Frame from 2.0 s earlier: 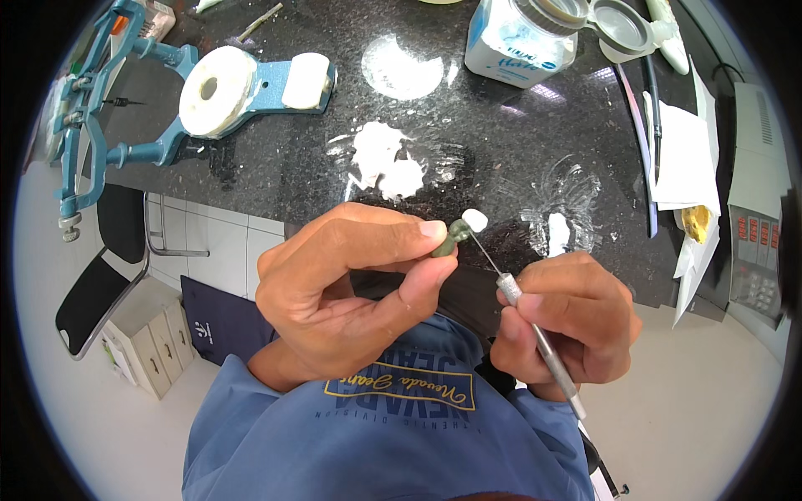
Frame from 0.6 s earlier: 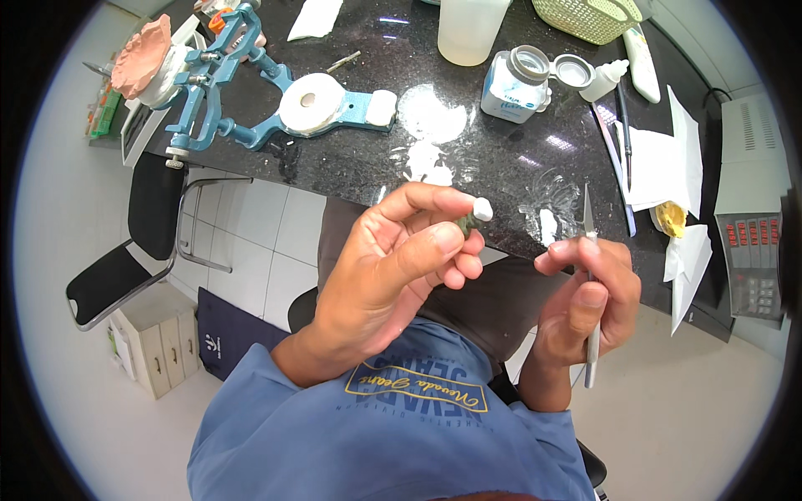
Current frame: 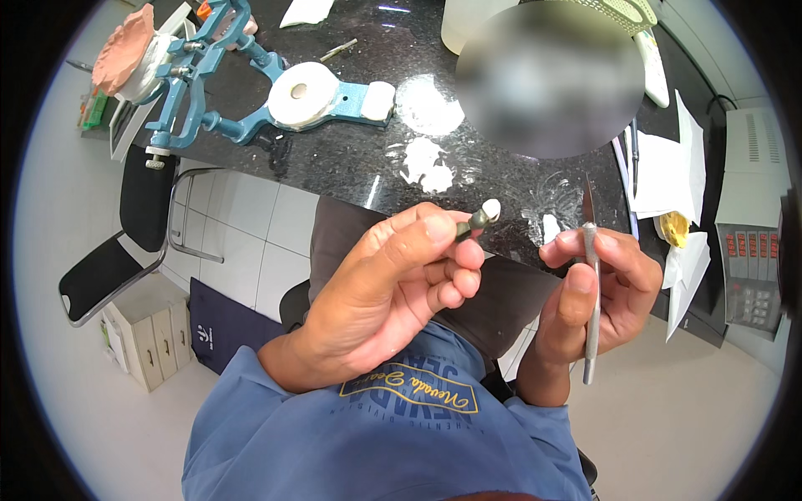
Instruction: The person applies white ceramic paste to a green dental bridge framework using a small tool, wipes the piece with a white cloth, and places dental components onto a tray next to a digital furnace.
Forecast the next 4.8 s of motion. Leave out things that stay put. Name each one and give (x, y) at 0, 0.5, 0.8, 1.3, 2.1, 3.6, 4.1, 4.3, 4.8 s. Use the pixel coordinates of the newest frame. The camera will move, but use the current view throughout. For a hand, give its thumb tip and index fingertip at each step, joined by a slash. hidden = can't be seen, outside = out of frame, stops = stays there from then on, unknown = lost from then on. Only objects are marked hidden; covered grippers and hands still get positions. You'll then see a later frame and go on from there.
green dental bridge framework: (479, 219) (470, 211) (467, 209) (460, 209) (463, 210) (463, 213) (449, 205) stops
metal craft knife: (593, 282) (579, 293) (532, 294) (533, 295) (537, 292) (528, 289) (528, 295) (520, 293) (547, 306)
left hand: (424, 215)/(463, 221) (439, 228)/(448, 209) (441, 234)/(440, 216) (434, 228)/(433, 214) (440, 220)/(434, 205) (442, 235)/(436, 218) (410, 206)/(423, 202) stops
right hand: (575, 266)/(605, 238) (571, 276)/(599, 251) (496, 285)/(521, 269) (491, 289)/(534, 276) (510, 288)/(545, 272) (493, 282)/(526, 267) (495, 295)/(533, 278) (479, 288)/(518, 276) (493, 316)/(528, 294)

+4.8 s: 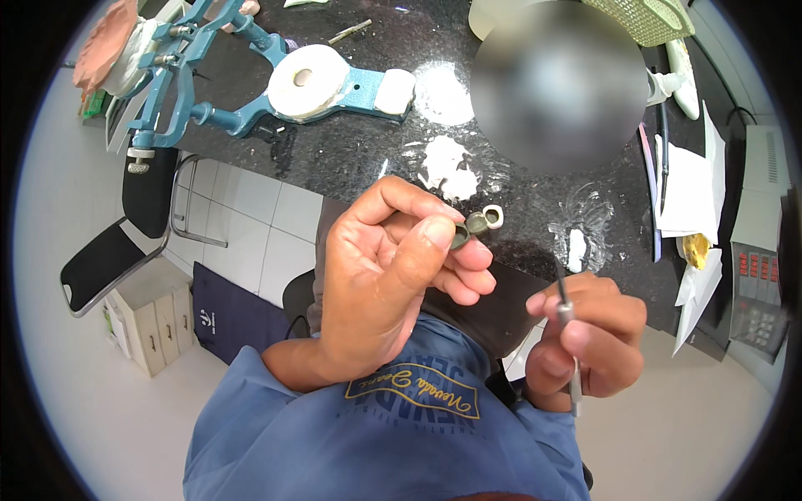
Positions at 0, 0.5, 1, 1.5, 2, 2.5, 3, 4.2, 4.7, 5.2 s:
green dental bridge framework: (476, 224) (503, 241) (492, 223) (496, 232) (493, 233) (491, 230) (488, 230) (485, 233) (496, 229) (499, 231)
metal craft knife: (571, 338) (634, 330) (548, 329) (544, 306) (542, 311) (545, 312) (541, 306) (725, 323) (564, 325) (555, 313)
left hand: (432, 218)/(443, 208) (467, 226)/(469, 223) (463, 217)/(461, 219) (466, 221)/(461, 217) (463, 222)/(461, 217) (460, 218)/(458, 216) (456, 213)/(457, 215) (459, 228)/(458, 219) (469, 236)/(466, 220) (477, 242)/(471, 223)
right hand: (513, 344)/(553, 325) (588, 336)/(600, 286) (513, 312)/(558, 312) (522, 307)/(550, 302) (500, 310)/(544, 299) (504, 306)/(544, 299) (504, 302)/(540, 293) (712, 322)/(723, 279) (537, 314)/(575, 316) (526, 310)/(558, 301)

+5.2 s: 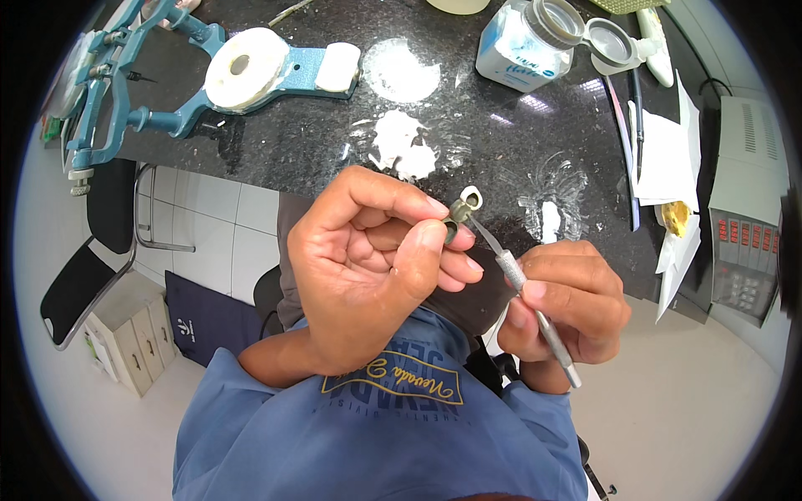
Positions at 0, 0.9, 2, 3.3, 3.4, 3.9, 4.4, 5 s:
green dental bridge framework: (460, 210) (427, 218) (557, 261) (579, 378) stops
metal craft knife: (530, 298) (675, 293) (633, 206) stops
white folded tissue: (664, 159) (664, 159) (668, 140) (593, 362) (590, 367) (579, 374) (594, 342) (589, 341)
left hand: (437, 225)/(428, 205) (403, 231)/(397, 206) (514, 239)/(547, 259) (550, 373)/(583, 355) (550, 378)/(582, 355) (558, 371)/(575, 337) (563, 368)/(577, 328) (568, 372)/(575, 327)
right hand: (497, 294)/(532, 283) (642, 279)/(664, 264) (702, 124)/(696, 130) (613, 356)/(624, 347) (610, 369)/(617, 348) (588, 382)/(598, 357) (607, 350)/(616, 332) (601, 339)/(612, 324)

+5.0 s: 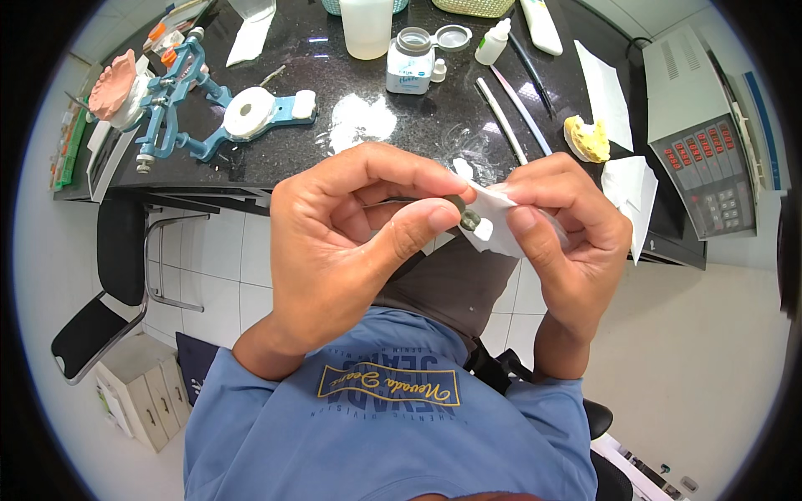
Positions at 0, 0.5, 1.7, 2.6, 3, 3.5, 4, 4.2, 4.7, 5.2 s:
green dental bridge framework: (470, 219) (468, 221) (454, 210) (447, 200) (446, 188) (479, 207) (470, 202) (467, 199) (459, 194) (465, 205)
white folded tissue: (497, 220) (496, 226) (478, 205) (506, 182) (516, 239) (499, 249) (488, 251) (486, 250) (527, 271) (482, 246)
left hand: (452, 209)/(445, 181) (453, 211)/(446, 181) (412, 201)/(433, 186) (426, 193)/(444, 180) (423, 184)/(440, 180) (446, 221)/(458, 198) (453, 235)/(465, 218) (450, 233)/(460, 213) (442, 210)/(447, 185) (446, 221)/(446, 192)
right hand: (506, 214)/(500, 192) (499, 226)/(490, 209) (487, 217)/(497, 197) (553, 178)/(560, 159) (560, 188)/(565, 182) (495, 225)/(527, 199) (488, 206)/(526, 156) (485, 204)/(521, 153) (536, 235)/(569, 179) (492, 212)/(529, 158)

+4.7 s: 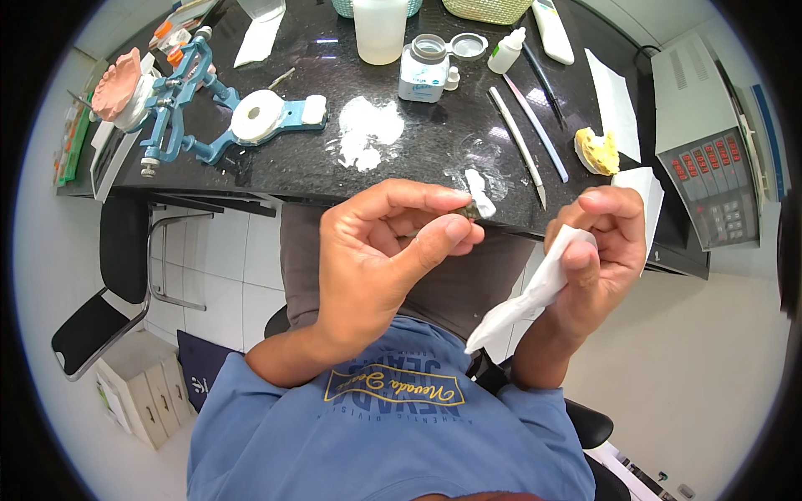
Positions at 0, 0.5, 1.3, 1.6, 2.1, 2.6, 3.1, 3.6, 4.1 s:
green dental bridge framework: (474, 208) (480, 220) (469, 210) (470, 220) (481, 230) (478, 230) (464, 209) (470, 252) (484, 230)
white folded tissue: (539, 288) (497, 262) (542, 289) (540, 205) (504, 242) (499, 241) (545, 210) (498, 192) (502, 206)
left hand: (456, 224)/(462, 198) (459, 234)/(462, 207) (441, 224)/(441, 202) (436, 229)/(442, 211) (447, 234)/(459, 212) (453, 233)/(462, 211) (444, 218)/(434, 194) (445, 266)/(425, 238) (456, 241)/(449, 222)
right hand: (550, 253)/(584, 196) (507, 229)/(546, 175) (555, 247)/(581, 187) (562, 187)/(577, 174) (509, 236)/(518, 211) (498, 246)/(504, 220) (591, 174)/(583, 163) (532, 168)/(534, 162) (546, 201)/(538, 180)

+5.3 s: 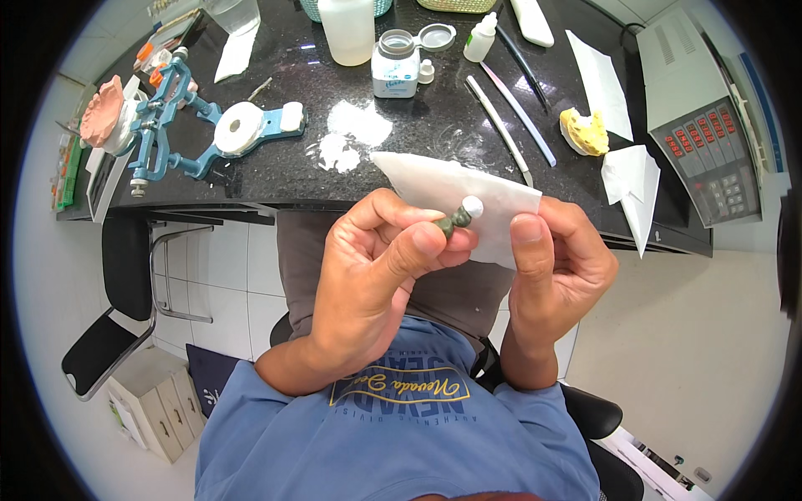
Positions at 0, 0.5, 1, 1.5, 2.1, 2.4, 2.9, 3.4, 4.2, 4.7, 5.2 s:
green dental bridge framework: (460, 218) (465, 216) (461, 212) (460, 211) (457, 214) (454, 212) (410, 177) (375, 182) (344, 172) (460, 130) (493, 138)
white folded tissue: (476, 200) (464, 193) (465, 191) (462, 187) (448, 172) (443, 174) (557, 114) (544, 74) stops
yellow dental model: (584, 132) (584, 132) (584, 132) (584, 132) (584, 132) (584, 132) (584, 132) (584, 132) (598, 136) (654, 161) (644, 226)
left hand: (423, 234)/(418, 227) (428, 231)/(420, 226) (420, 220)/(418, 225) (426, 224)/(418, 224) (432, 234)/(418, 226) (431, 227)/(417, 223) (398, 196)/(385, 184) (376, 205)/(356, 181) (327, 194)/(322, 173) (446, 145)/(441, 116) (466, 141)/(475, 123)
right hand: (506, 221)/(508, 198) (493, 222)/(495, 201) (501, 211)/(500, 188) (497, 209)/(498, 189) (462, 217)/(478, 189) (472, 211)/(477, 190) (609, 86)/(603, 84) (644, 61)/(648, 51) (572, 148)/(612, 116) (553, 169)/(578, 100) (514, 193)/(552, 109)

